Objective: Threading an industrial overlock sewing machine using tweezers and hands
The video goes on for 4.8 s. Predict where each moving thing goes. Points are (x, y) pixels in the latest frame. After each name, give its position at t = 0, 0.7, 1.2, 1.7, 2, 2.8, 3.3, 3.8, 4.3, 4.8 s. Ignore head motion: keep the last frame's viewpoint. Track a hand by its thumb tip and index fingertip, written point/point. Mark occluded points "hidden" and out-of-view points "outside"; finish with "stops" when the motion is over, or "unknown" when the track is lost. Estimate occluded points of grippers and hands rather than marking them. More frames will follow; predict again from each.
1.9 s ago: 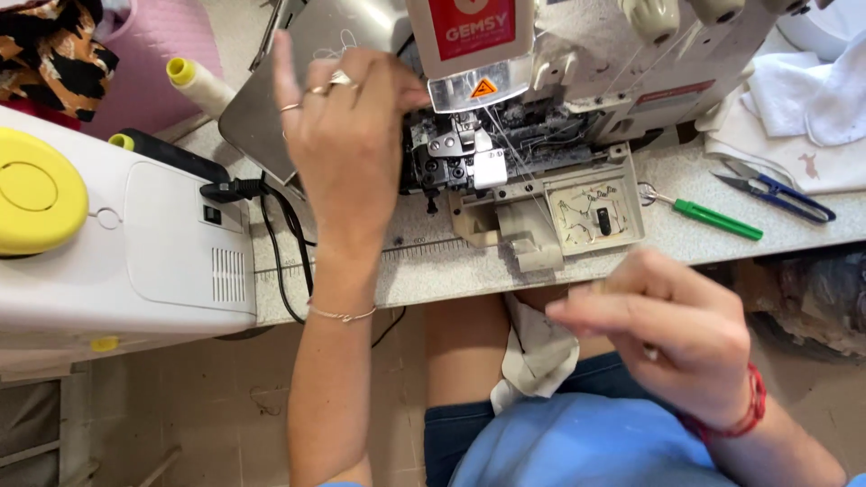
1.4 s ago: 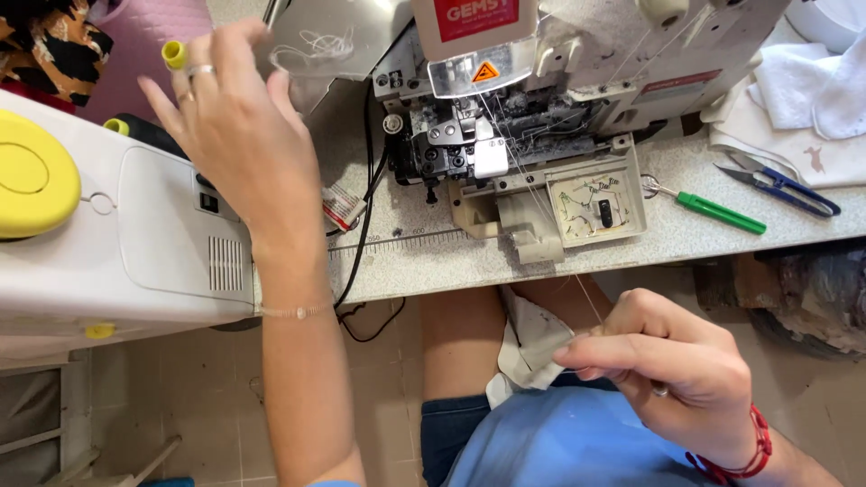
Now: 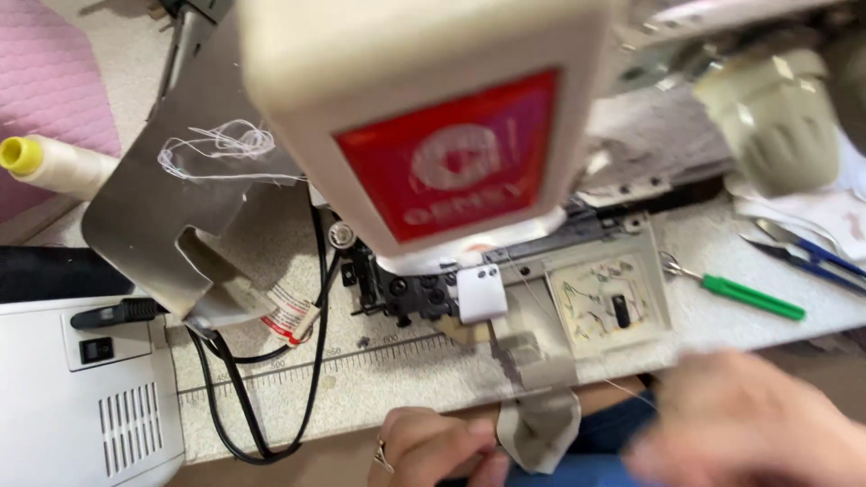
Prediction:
white sewing thread: (625, 390) (614, 406) (606, 418) (561, 439) outside (549, 465) (544, 462) (544, 464) (545, 467) (518, 437)
left hand: (499, 445)/(483, 425) (497, 440)/(494, 426) outside/(525, 443) outside outside outside/(551, 481) (535, 486)/(537, 471) outside/(539, 470) outside/(543, 472) (486, 472)/(474, 444)

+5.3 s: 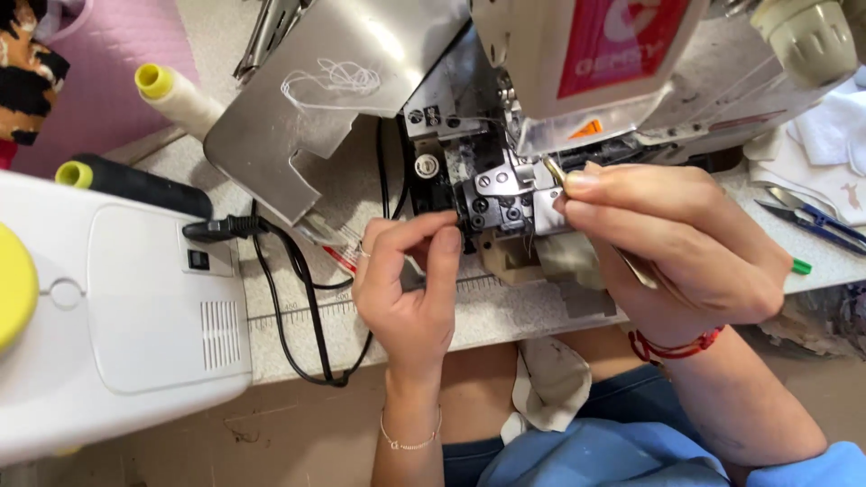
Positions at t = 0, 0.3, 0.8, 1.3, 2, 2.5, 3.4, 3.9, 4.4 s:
metal tweezers: (602, 230) (572, 226) (567, 216) stops
white sewing thread: (530, 243) (517, 224) (514, 222) (517, 223) stops
left hand: (449, 229)/(448, 221) (441, 232)/(439, 220) (440, 237)/(442, 228) (441, 237)/(444, 227) (441, 235)/(445, 229) (440, 234)/(444, 227) (440, 234)/(444, 227) (450, 145)/(420, 12) (465, 150)/(434, 3)
right hand: (584, 200)/(576, 209) (550, 183)/(543, 192) (547, 183)/(543, 185) (555, 176)/(541, 184) (560, 175)/(542, 184) (556, 174)/(539, 184) (551, 159)/(537, 179) (557, 160)/(533, 177) (547, 156)/(536, 171)

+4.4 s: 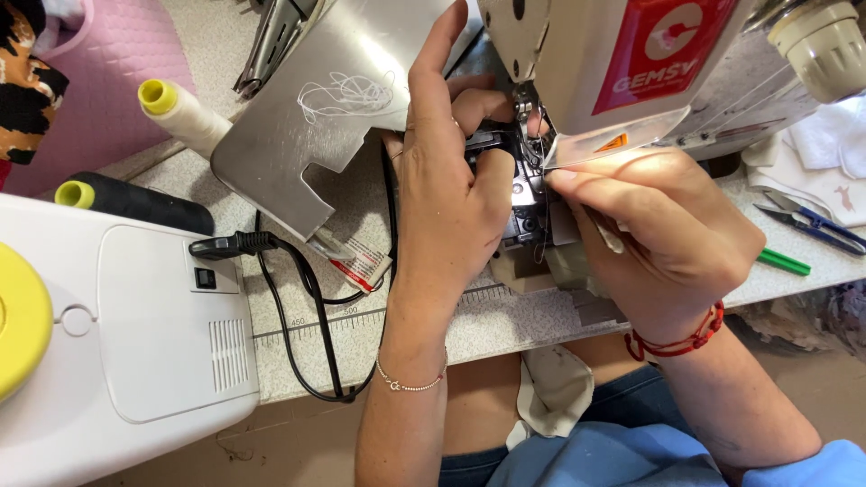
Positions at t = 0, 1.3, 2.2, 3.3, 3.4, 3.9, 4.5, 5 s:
metal tweezers: (599, 227) (582, 216) (688, 258) (632, 229) (623, 228) (622, 237) (611, 226) (727, 252)
white sewing thread: (544, 241) (534, 248) (597, 190) (561, 218) (557, 220) (562, 224) (566, 215) (582, 180)
left hand: (487, 163)/(458, 19) (474, 147)/(461, 36) (497, 126)/(472, 2) (505, 140)/(511, 82) (508, 142)/(504, 98) (505, 136)/(505, 102) (524, 121)/(500, 87) (528, 109)/outside
right hand: (571, 168)/(561, 182) (547, 159)/(548, 179) (656, 239)/(669, 234) (587, 182)/(594, 195) (580, 179)/(588, 196) (596, 189)/(586, 200) (589, 170)/(587, 199) (690, 238)/(731, 235)

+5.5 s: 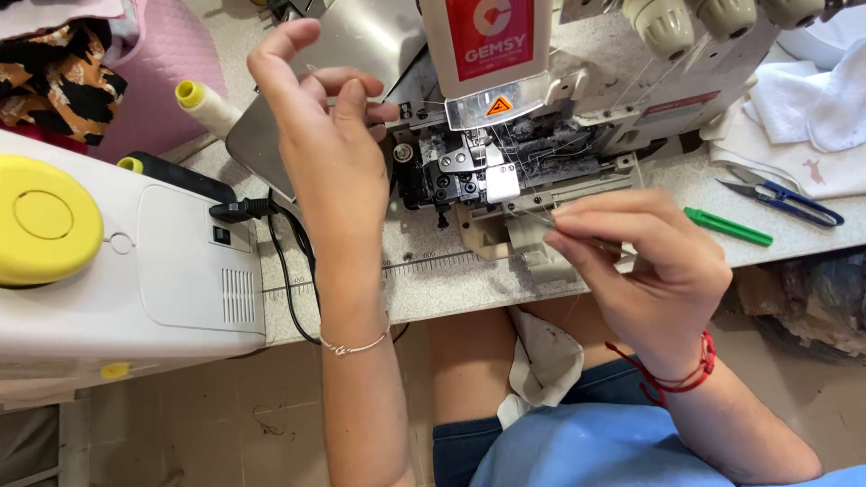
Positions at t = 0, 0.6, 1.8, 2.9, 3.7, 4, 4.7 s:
metal tweezers: (575, 230) hidden (544, 222) (551, 224) (557, 230) (558, 231) (573, 188)
white sewing thread: (506, 169) (504, 154) (486, 187) (503, 179) (505, 215) (502, 214) (505, 178)
left hand: (348, 87)/(317, 37) (369, 120)/(355, 76) (394, 113)/(367, 107) (399, 117)/(373, 113) (401, 120)/(383, 119) (402, 117)/(385, 116) (410, 115)/(396, 117)
right hand: (547, 231)/(563, 224) (593, 155)/(569, 140) (501, 229)/(484, 230) (512, 230)/(503, 239) (513, 240)/(511, 251) (503, 243)/(501, 249) (531, 184)/(527, 195)

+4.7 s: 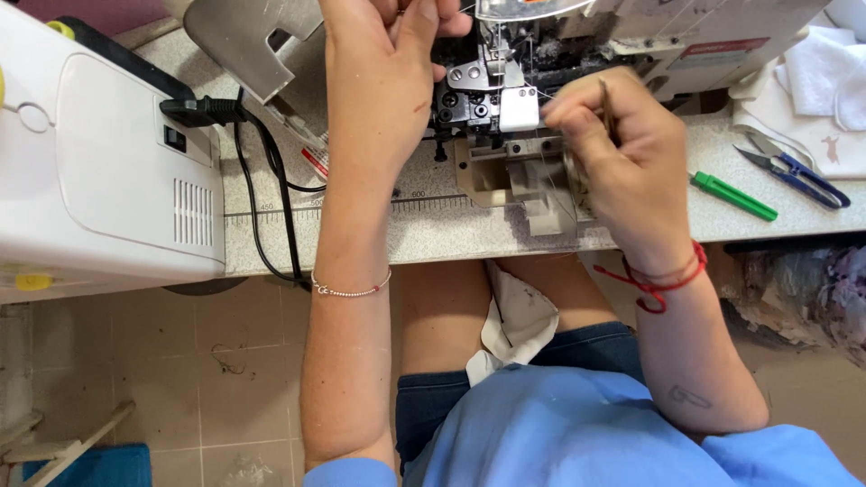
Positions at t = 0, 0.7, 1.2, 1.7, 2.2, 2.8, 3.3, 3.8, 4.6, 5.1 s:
metal tweezers: (608, 114) (584, 196) (600, 193) (603, 139) (538, 90) (564, 154) (540, 184) (535, 190) (536, 211) (556, 216)
white sewing thread: (530, 92) (528, 133) (533, 90) (521, 74) (510, 58) (508, 102) (500, 125) (497, 136) (493, 156) (500, 141)
left hand: outside outside outside/(431, 9) (406, 0)/outside (403, 5)/(389, 1) (405, 6)/(410, 2) (413, 2)/(415, 6) (408, 56)/(408, 85) (417, 130)/(428, 147) (420, 54)/(441, 80)
right hand: (558, 104)/(551, 118) (537, 164)/(521, 182) (566, 157)/(540, 151) (544, 105)/(539, 114) (501, 74)/(539, 123) (496, 164)/(501, 172) (489, 172)/(490, 158) (494, 168)/(487, 167) (512, 180)/(488, 185) (507, 183)/(492, 180)

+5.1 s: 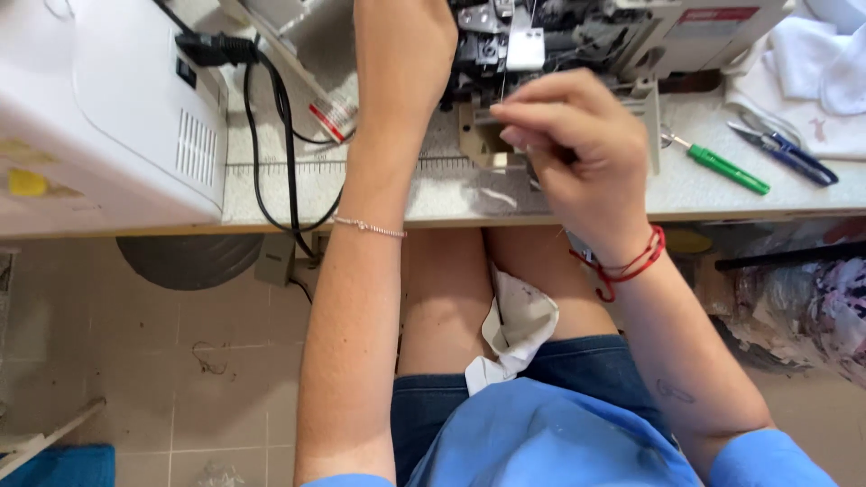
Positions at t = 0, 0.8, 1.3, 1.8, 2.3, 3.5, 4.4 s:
metal tweezers: (558, 152) (610, 18) (602, 108) (608, 82) (623, 95) (696, 217) (567, 293)
white sewing thread: (505, 78) outside (539, 82) (565, 47) (560, 55) (532, 206) (523, 248)
left hand: outside/(450, 22) outside (434, 12)/(426, 45) outside/(408, 53) (510, 88)/(500, 75) (547, 270)/(546, 282) (545, 340)/(542, 343)
right hand: (510, 120)/(496, 110) (551, 17)/(558, 31) (548, 101)/(547, 103) (564, 69)/(570, 88) (583, 88)/(579, 94) (740, 192)/(673, 228) (555, 310)/(556, 298)

